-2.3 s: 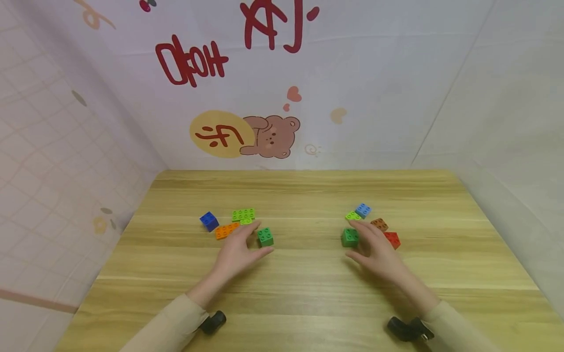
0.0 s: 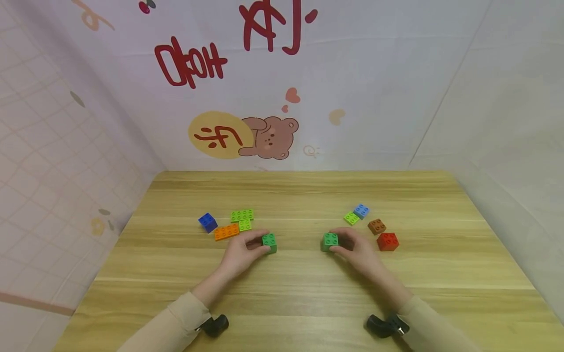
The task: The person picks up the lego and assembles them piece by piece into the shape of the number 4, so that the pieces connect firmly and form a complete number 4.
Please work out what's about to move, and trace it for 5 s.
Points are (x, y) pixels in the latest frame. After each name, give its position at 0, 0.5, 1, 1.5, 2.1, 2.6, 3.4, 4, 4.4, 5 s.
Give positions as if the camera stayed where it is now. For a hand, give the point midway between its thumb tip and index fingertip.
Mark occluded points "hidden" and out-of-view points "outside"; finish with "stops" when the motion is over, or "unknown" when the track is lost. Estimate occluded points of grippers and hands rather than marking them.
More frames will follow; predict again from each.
green square brick: (269, 242) (273, 243) (277, 243) (285, 240) (295, 231) (301, 226) (308, 229) stops
green square brick: (330, 242) (310, 241) (305, 239) stops
left hand: (269, 242) (273, 242) (276, 241) (285, 238) (295, 231) (301, 225) (309, 228) stops
right hand: (331, 241) (312, 242) stops

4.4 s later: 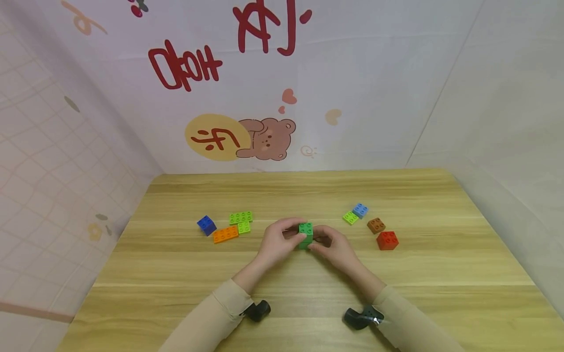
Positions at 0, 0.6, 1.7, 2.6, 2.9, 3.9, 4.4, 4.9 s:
left hand: (307, 230) (307, 230) (307, 232) (306, 231) (302, 230) (244, 228) (230, 228) (229, 230)

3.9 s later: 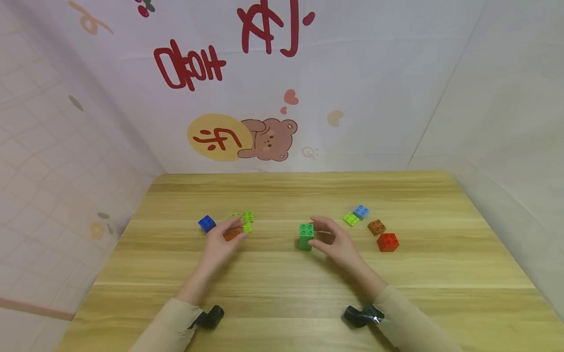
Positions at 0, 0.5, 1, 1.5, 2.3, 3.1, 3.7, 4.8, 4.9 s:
long orange plate: (232, 234) (232, 234) (232, 234) (232, 234) (227, 233) (227, 234) (228, 232) (277, 229) (282, 228)
left hand: (245, 227) (230, 227) (229, 229) (231, 230) (231, 232) (230, 235) (232, 233) (282, 231) (286, 230)

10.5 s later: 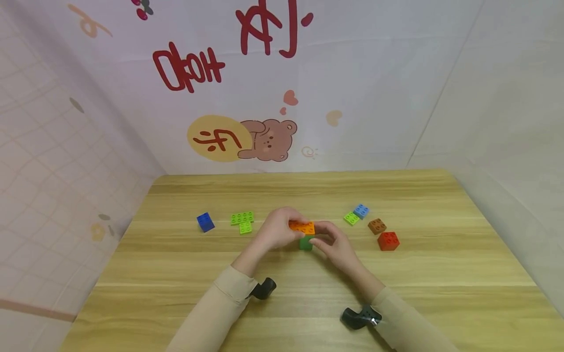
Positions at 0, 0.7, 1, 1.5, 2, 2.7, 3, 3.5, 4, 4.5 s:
left hand: (308, 230) (308, 230) (308, 229) (308, 229) (292, 218) (244, 212) (241, 213) (239, 218) (244, 219) (246, 218)

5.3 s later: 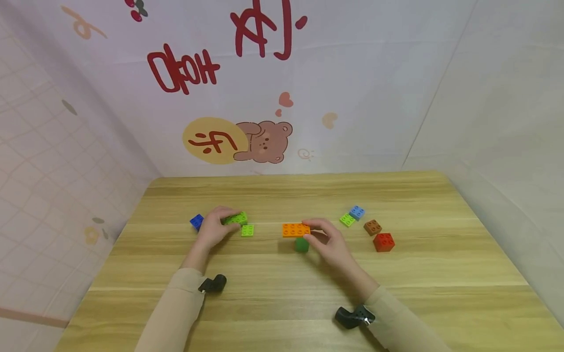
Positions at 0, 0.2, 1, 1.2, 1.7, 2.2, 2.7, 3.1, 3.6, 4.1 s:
long lime green plate: (235, 219) (237, 217) (267, 219) (273, 223) (281, 226) stops
left hand: (240, 219) (241, 217) (271, 220) (279, 223) (287, 228) stops

